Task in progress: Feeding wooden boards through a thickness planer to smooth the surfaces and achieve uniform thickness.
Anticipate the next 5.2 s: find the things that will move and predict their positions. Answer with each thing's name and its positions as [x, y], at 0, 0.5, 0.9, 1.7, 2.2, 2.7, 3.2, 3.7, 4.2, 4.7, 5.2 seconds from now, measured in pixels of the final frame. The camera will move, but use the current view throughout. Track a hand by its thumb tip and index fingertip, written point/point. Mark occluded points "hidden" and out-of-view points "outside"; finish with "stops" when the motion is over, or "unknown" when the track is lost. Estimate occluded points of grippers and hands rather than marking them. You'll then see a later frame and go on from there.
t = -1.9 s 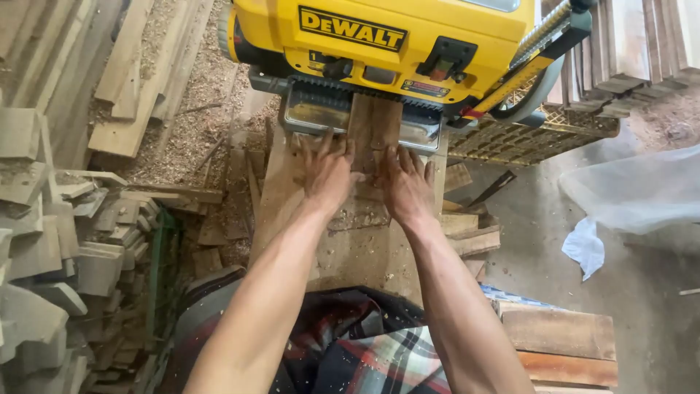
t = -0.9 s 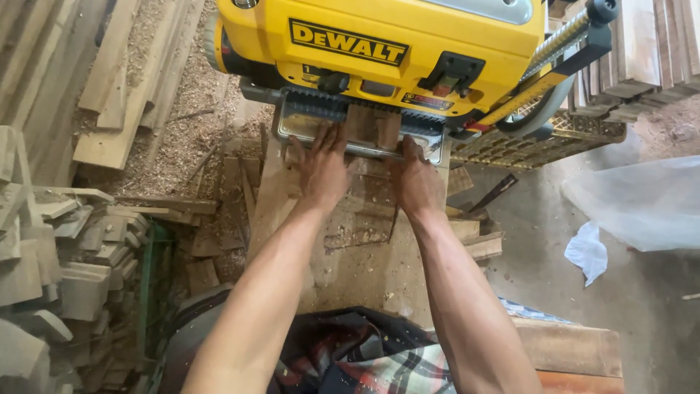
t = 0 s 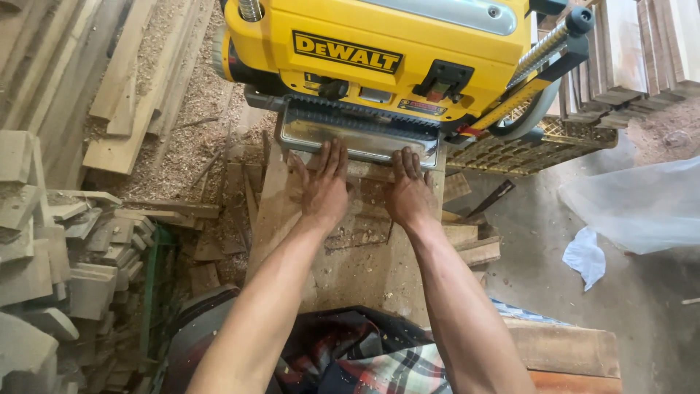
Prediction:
pale wooden board with dark marks: hidden hidden hidden outside outside outside outside outside outside outside [645, 389]
left hand: [348, 185]/[343, 148] [349, 194]/[344, 148] [349, 196]/[344, 147] [350, 197]/[344, 147] [354, 198]/[344, 147] [352, 197]/[341, 146] [424, 263]/[425, 230] outside outside outside [528, 386]/[530, 363]
right hand: [383, 189]/[396, 152] [387, 195]/[397, 154] [388, 200]/[397, 156] [389, 198]/[398, 156] [389, 198]/[397, 156] [389, 200]/[397, 157] [512, 372]/[528, 370] outside outside outside outside/[548, 386]

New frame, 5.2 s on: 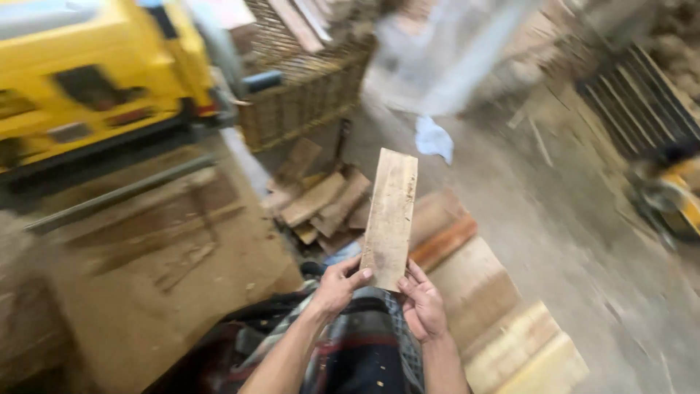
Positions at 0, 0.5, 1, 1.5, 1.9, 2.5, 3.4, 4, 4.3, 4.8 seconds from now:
pale wooden board with dark marks: [389, 220] [103, 241] [58, 218] [37, 186] [41, 172] [58, 158] [38, 150] [35, 140] hidden hidden
left hand: [373, 271]/[374, 252] [194, 273]/[186, 269] [165, 253]/[142, 245] [135, 218]/[128, 206] [130, 199]/[119, 189] [128, 182]/[128, 179] [116, 164]/[104, 170] [105, 150]/[96, 166] [96, 151]/[88, 164] [145, 193]/[103, 177]
right hand: [400, 282]/[404, 258] [217, 265]/[222, 240] [186, 254]/[194, 227] [150, 213]/[163, 200] [159, 185]/[169, 174] [159, 165]/[166, 159] [132, 146]/[170, 144] [147, 142]/[177, 140] [142, 144]/[168, 142] [164, 171]/[167, 159]

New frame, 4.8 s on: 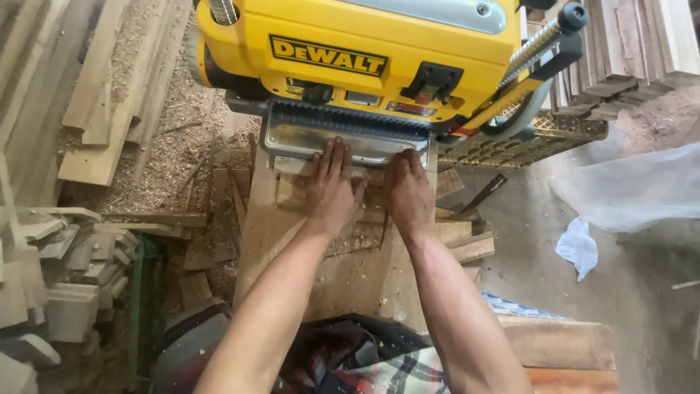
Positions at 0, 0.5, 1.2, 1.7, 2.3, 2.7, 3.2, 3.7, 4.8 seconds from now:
pinkish tan wooden board: outside outside outside outside outside outside outside outside [422, 274]
left hand: [366, 179]/[347, 147] [363, 208]/[350, 157] [358, 208]/[349, 157] [354, 205]/[347, 156] [445, 279]/[441, 249] outside outside outside [367, 298]/[361, 272]
right hand: [390, 168]/[396, 158] [391, 198]/[396, 163] [391, 200]/[396, 165] [399, 213]/[401, 178] outside outside outside outside [407, 316]/[413, 281]

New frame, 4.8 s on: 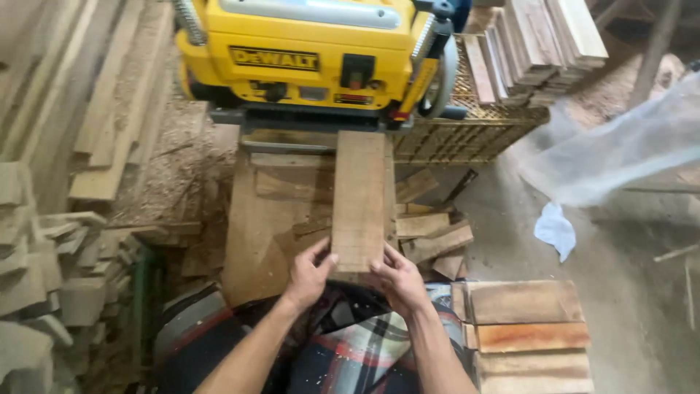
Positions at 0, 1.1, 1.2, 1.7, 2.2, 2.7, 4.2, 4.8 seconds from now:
pinkish tan wooden board: [359, 201] [313, 157] [313, 152] [309, 132] [311, 120] [311, 116] [335, 103] [334, 103]
left hand: [336, 256]/[331, 237] [315, 214]/[324, 198] [315, 208]/[325, 192] [313, 183]/[323, 164] [319, 156]/[324, 138] [307, 149]/[311, 135] [364, 172]/[348, 134] [365, 171]/[344, 137]
right hand: [370, 265]/[376, 240] [337, 221]/[338, 191] [338, 216]/[337, 185] [333, 187]/[333, 160] [340, 163]/[333, 133] [342, 152]/[346, 138] [441, 96]/[446, 90] [454, 55]/[451, 66]

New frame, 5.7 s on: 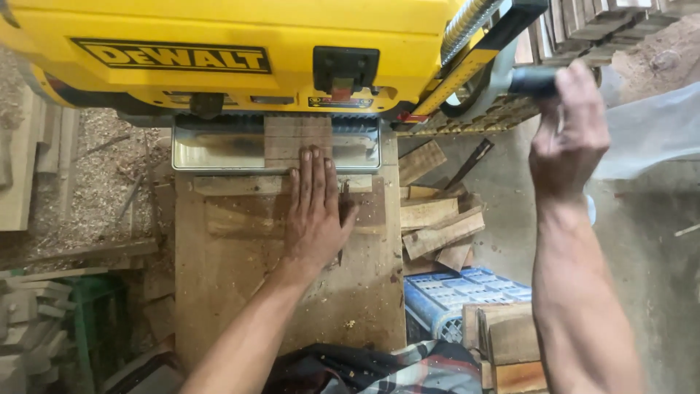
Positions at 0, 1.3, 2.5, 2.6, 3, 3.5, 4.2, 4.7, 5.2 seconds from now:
left hand: [361, 205]/[329, 159] [355, 202]/[316, 147] [310, 222]/[288, 164] [310, 223]/[288, 164] [310, 224]/[289, 165] [304, 228]/[290, 166] [306, 228]/[290, 166] [316, 223]/[292, 217] [503, 370]/[521, 340]
right hand: [551, 92]/[567, 71] [497, 133]/[487, 87] [324, 219]/[328, 161] [326, 222]/[326, 163] [325, 225]/[325, 164] [324, 225]/[327, 163] [325, 222]/[325, 164] [402, 300]/[405, 264] outside

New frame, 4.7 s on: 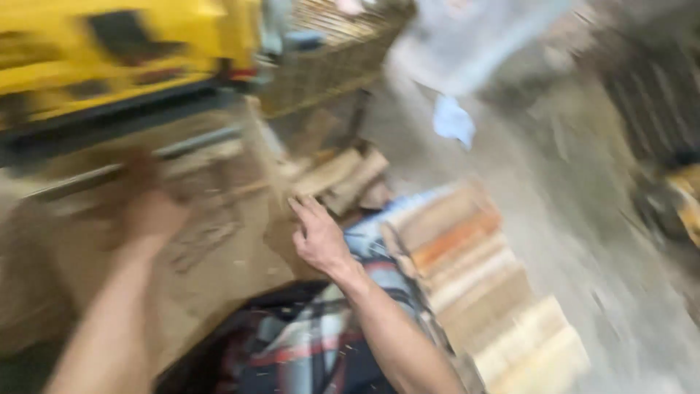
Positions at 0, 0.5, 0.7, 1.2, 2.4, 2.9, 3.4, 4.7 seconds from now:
brown wooden board with dark bark edges: [487, 309] [520, 310] [523, 305] [545, 308] [273, 243] [47, 259] [59, 272] [92, 205]
left hand: [197, 198]/[176, 203] [398, 247]/[401, 219] [462, 324]/[451, 311] [483, 326]/[472, 317] [293, 305]/[270, 270] [195, 267]/[205, 248] [188, 266]/[173, 248] [194, 252]/[176, 223]
right hand: [301, 230]/[291, 200] [479, 327]/[492, 314] [471, 337]/[478, 327] [504, 347]/[519, 338] [318, 279]/[313, 247] [201, 296]/[190, 265] [213, 297]/[220, 240] [207, 240]/[208, 209]

